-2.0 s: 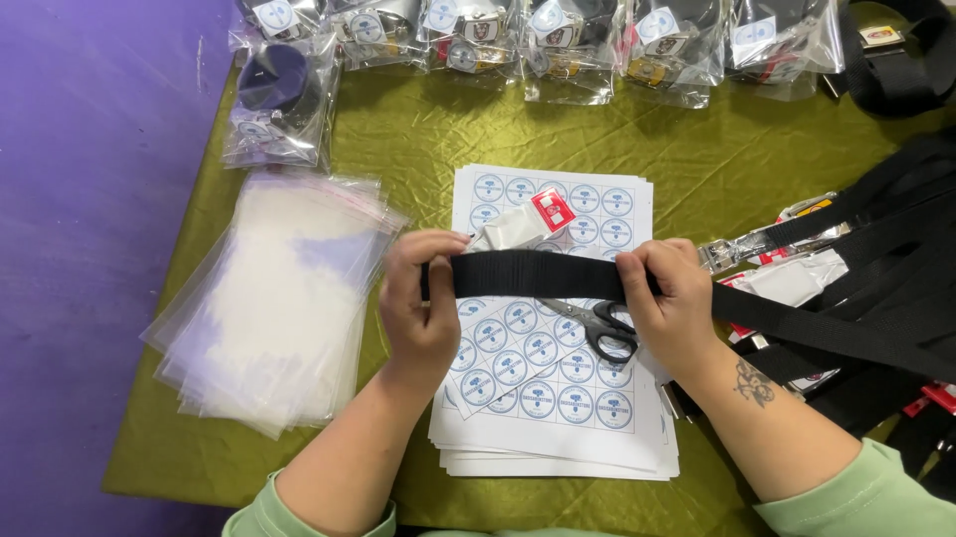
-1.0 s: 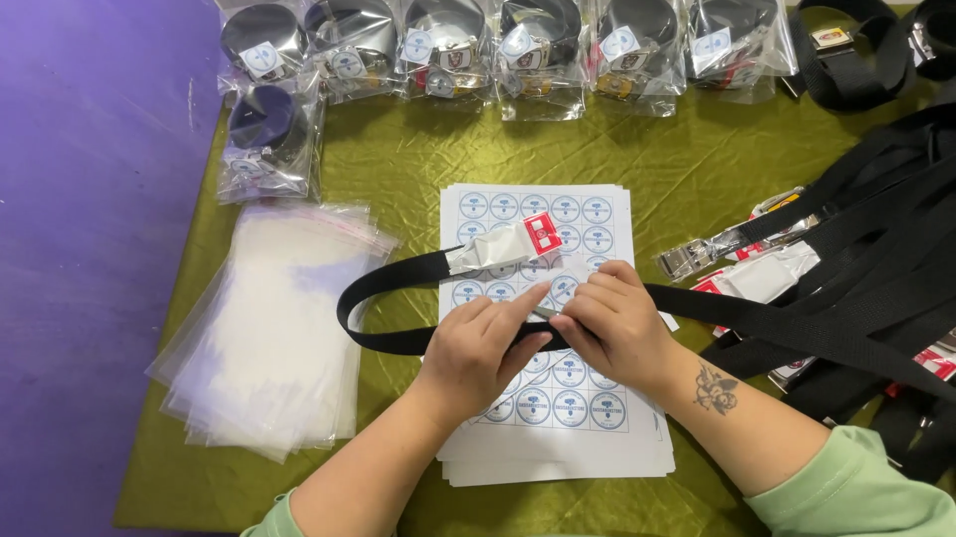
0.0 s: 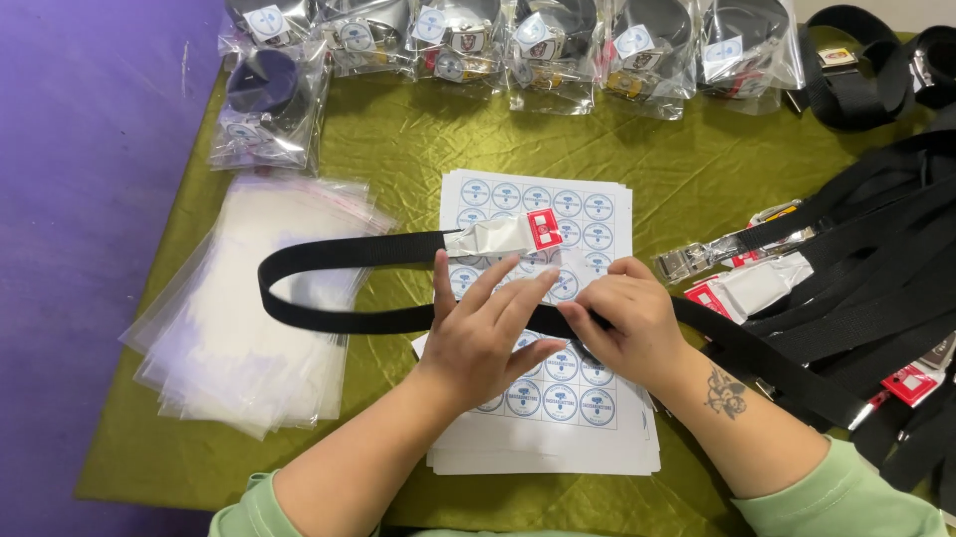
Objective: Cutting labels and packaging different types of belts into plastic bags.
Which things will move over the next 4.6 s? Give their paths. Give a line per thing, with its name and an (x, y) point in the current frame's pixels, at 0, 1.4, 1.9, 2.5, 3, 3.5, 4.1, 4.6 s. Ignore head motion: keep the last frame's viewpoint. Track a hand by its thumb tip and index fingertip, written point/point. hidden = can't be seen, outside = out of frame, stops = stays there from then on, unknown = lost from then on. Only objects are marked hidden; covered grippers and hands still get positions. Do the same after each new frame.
black webbing belt with red-tagged buckle: (418, 318) (400, 300) (425, 255) (415, 274) (410, 335) (403, 340) stops
left hand: (564, 342)/(552, 285) (536, 304)/(525, 314) (383, 231)/(425, 252) (378, 232)/(412, 259) (531, 296)/(534, 307) (529, 302)/(530, 295) (521, 291)/(530, 308) (532, 299)/(532, 309)
right hand: (566, 296)/(584, 318) (561, 298)/(577, 317) (622, 254)/(621, 291) (605, 285)/(601, 268) (593, 271)/(592, 268) (579, 268)/(570, 287) (545, 294)/(539, 313) (550, 294)/(543, 314)

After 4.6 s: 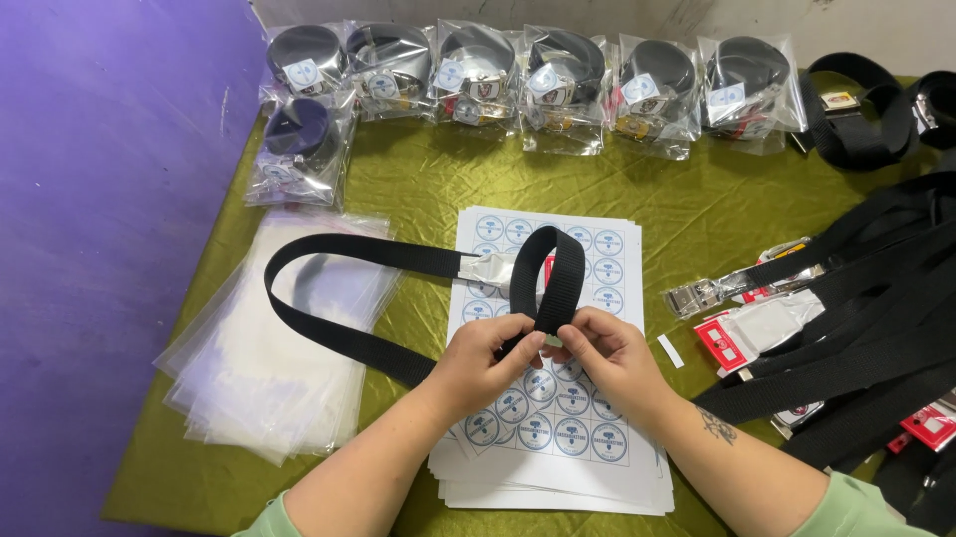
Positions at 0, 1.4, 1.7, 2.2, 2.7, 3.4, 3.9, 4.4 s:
black webbing belt with red-tagged buckle: (414, 367) (408, 371) (408, 373) (406, 373) (406, 374) (411, 380) (536, 331) (557, 319)
left hand: (542, 331)/(543, 341) (544, 346)/(540, 341) (543, 347)/(540, 344) (544, 346)/(541, 331) (522, 335)/(543, 296) (533, 339)/(549, 305) (537, 352)/(553, 311) (552, 342)/(551, 318)
right hand: (560, 327)/(553, 346) (557, 344)/(553, 341) (556, 346)/(555, 348) (564, 346)/(563, 352) (576, 346)/(561, 330) (590, 323)/(587, 315) (593, 320)/(590, 307) (566, 334)/(565, 337)

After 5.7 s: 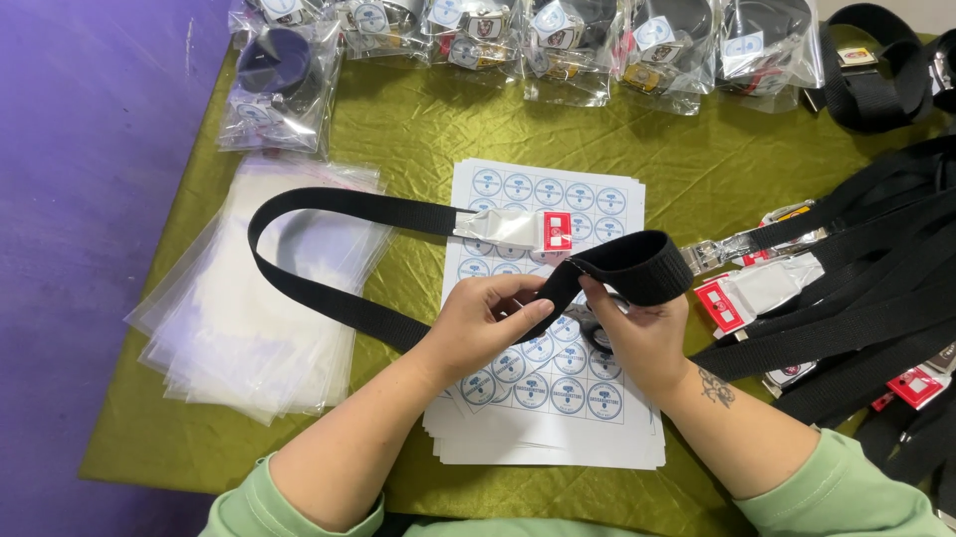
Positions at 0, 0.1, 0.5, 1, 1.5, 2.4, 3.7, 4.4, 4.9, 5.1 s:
black webbing belt with red-tagged buckle: (559, 288) (559, 288) (546, 317) (541, 309) (547, 284) (565, 279) (561, 299) (549, 272) (563, 272) (549, 307)
left hand: (554, 308)/(554, 285) (552, 309)/(554, 287) (534, 281)/(557, 283) (542, 314)/(551, 270) (543, 292)/(549, 253) (537, 293)/(547, 276) (547, 302)/(564, 292) (538, 286)/(534, 266) (542, 298)/(541, 294) (533, 287)/(544, 294)
right hand: (582, 281)/(587, 264) (584, 281)/(591, 262) (588, 277)/(585, 276) (584, 276)/(580, 265) (536, 326)/(532, 295) (617, 250)/(623, 260) (552, 321)/(535, 269) (548, 312)/(545, 262) (583, 274)/(589, 257) (583, 282)/(586, 275)

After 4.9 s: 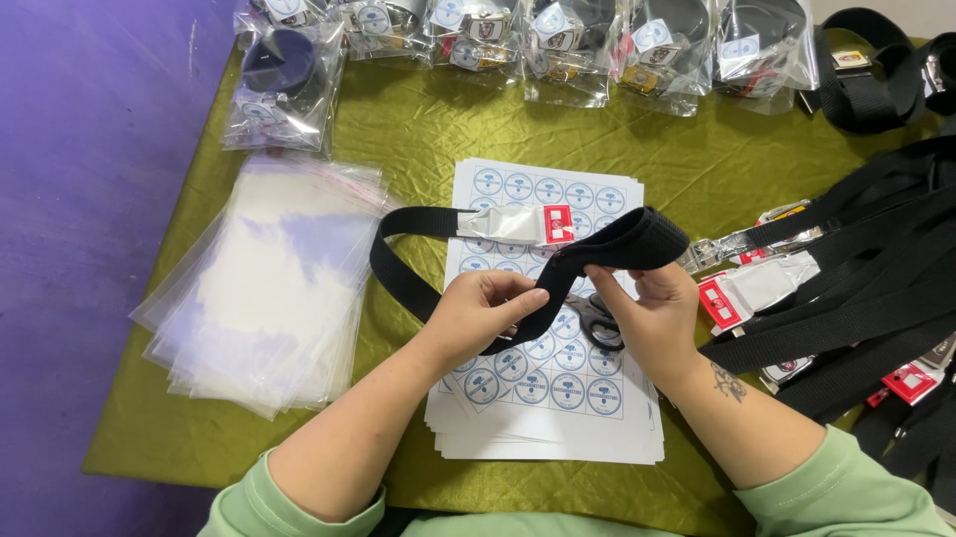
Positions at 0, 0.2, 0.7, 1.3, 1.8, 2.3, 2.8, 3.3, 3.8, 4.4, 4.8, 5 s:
black webbing belt with red-tagged buckle: (565, 268) (551, 303) (550, 315) (549, 283) (729, 222) (830, 168) (644, 208) (603, 262) (557, 318) (561, 337) (569, 312) (536, 289)
left hand: (544, 294)/(543, 290) (536, 284)/(546, 291) (541, 308)/(541, 233) (543, 297)/(511, 206) (487, 243)/(503, 232) (502, 276)/(504, 269) (560, 337)/(557, 268) (580, 329)/(581, 282) (566, 321)/(573, 269) (557, 335)/(558, 240) (567, 332)/(578, 284) (554, 303)/(554, 274)
right hand: (585, 270)/(590, 254) (585, 278)/(588, 270) (583, 301)/(582, 216) (553, 332)/(545, 274) (743, 235)/(754, 227) outside (704, 206)/(715, 195) (613, 272)/(617, 248) (600, 284)/(578, 278) (606, 304)/(567, 261) (618, 276)/(597, 229) (586, 296)/(578, 235)

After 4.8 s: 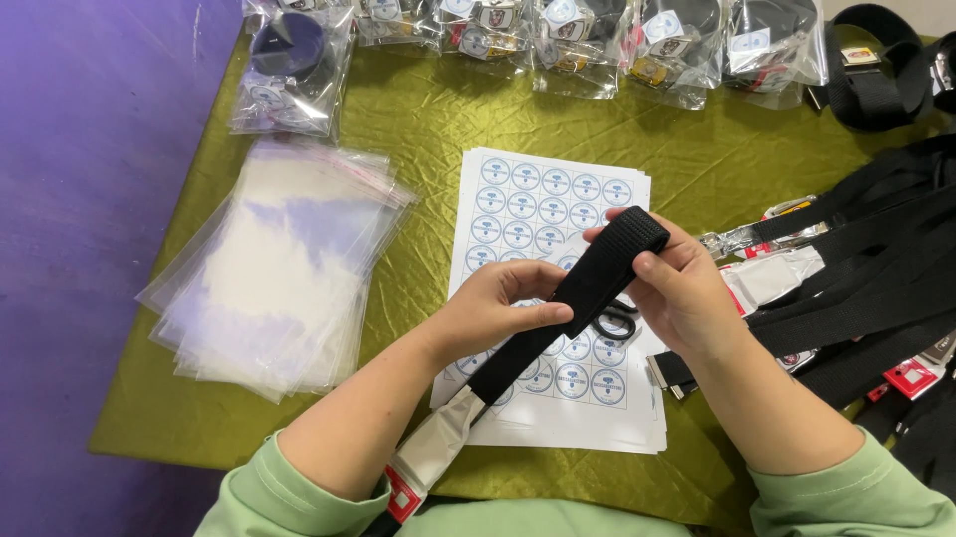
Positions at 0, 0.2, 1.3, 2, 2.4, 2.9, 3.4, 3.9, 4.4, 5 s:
black webbing belt with red-tagged buckle: (577, 301) (544, 279) (555, 295) (614, 247) (616, 240) (603, 252) (612, 271) (582, 268) (551, 284) (570, 244)
left hand: (575, 321)/(586, 274) (562, 293)/(562, 264) (568, 301)/(588, 275) (539, 271)/(578, 285) (561, 309)/(570, 262) (571, 303)/(563, 254) (574, 335)/(583, 253) (549, 264)/(543, 234) (561, 297)/(550, 261) (546, 269)/(537, 227)
right hand: (626, 267)/(606, 220) (594, 286)/(587, 226) (607, 260)/(596, 205) (651, 224)/(668, 186) (629, 228)/(643, 208) (611, 250)/(620, 224) (617, 253)/(628, 232) (587, 277)/(596, 249) (545, 328)/(540, 277) (589, 280)/(610, 218)

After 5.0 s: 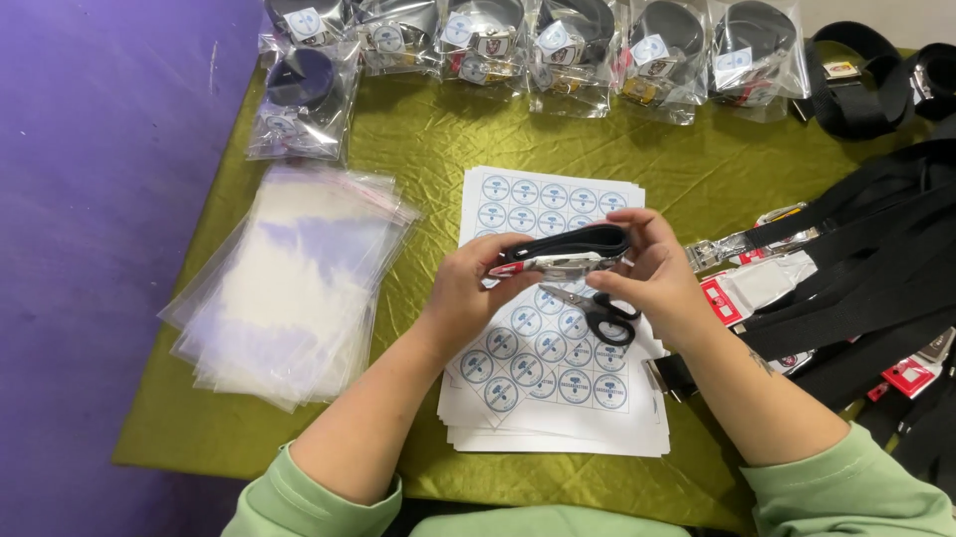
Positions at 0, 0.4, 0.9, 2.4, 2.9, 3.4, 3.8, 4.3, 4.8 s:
black webbing belt with red-tagged buckle: (563, 252) (586, 231) (591, 228) (591, 228) (609, 218) (586, 247) (547, 266) (553, 265) (556, 268)
clear plastic bag: hidden (292, 281) (302, 262) (469, 220) (460, 202) (481, 186) (495, 171) (488, 172) (498, 164)
left hand: (541, 276)/(532, 237) (505, 260)/(488, 209) (403, 226)/(389, 214) (479, 266)/(496, 248) (476, 252)/(493, 235) (483, 256)/(488, 230) (480, 255)/(492, 223) (491, 251)/(505, 215) (501, 250)/(528, 209)
right hand: (583, 287)/(602, 227) (585, 264)/(596, 230) (591, 264)/(612, 208) (594, 253)/(604, 211) (618, 242)/(620, 208) (600, 267)/(594, 231) (557, 286)/(553, 255) (563, 271)/(555, 267) (556, 269)/(553, 264)

